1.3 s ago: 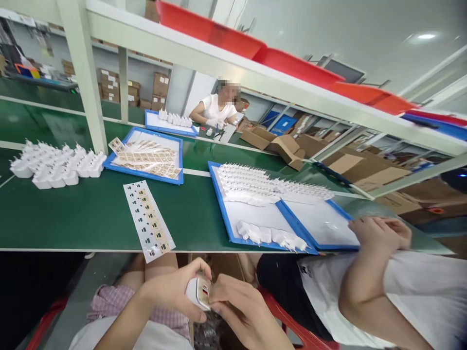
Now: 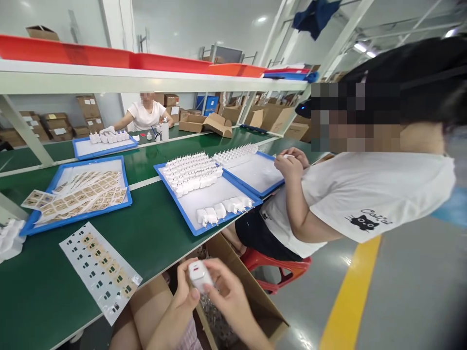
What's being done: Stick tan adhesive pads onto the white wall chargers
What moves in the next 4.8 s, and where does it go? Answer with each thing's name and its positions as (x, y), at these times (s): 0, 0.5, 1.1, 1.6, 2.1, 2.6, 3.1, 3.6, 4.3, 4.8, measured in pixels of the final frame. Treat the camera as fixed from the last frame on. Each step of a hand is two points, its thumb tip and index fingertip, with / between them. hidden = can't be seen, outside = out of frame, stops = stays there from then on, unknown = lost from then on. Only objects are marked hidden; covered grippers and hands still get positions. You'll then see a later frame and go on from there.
white wall charger: (200, 276) (254, 196) (249, 205) stops
white wall charger: hidden hidden hidden (212, 179) (153, 279) (150, 312) (151, 329) (149, 334) (164, 348) (167, 291)
tan adhesive backing piece: hidden hidden hidden hidden (151, 272) (150, 311) (150, 327) (149, 332) (194, 266) hidden
left hand: (194, 284)/(196, 263) (172, 271)/(176, 262) (163, 263)/(172, 261) (153, 266)/(166, 268) (167, 281)/(164, 278) (158, 330)/(156, 306) outside/(156, 321) outside/(156, 330) outside/(174, 348) (181, 300)/(181, 280)
right hand: (206, 277)/(201, 264) (251, 194)/(254, 193) (211, 180)/(208, 173) (216, 181)/(216, 184) (159, 321)/(153, 325) (154, 318)/(144, 322) (154, 339)/outside (156, 347)/outside (195, 271)/(197, 277) unknown

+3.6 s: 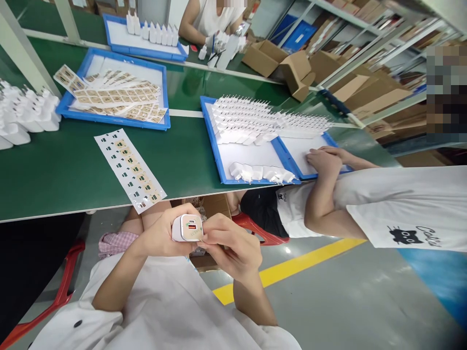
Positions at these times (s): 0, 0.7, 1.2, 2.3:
white wall charger: (187, 228) (193, 240) (197, 208) (301, 174)
tan adhesive backing piece: (192, 227) (220, 201) hidden hidden
left hand: (200, 249)/(192, 228) (201, 263)/(200, 243) (213, 218)/(208, 206) (205, 192)/(207, 191)
right hand: (200, 239)/(198, 243) (222, 205)/(218, 209) unknown

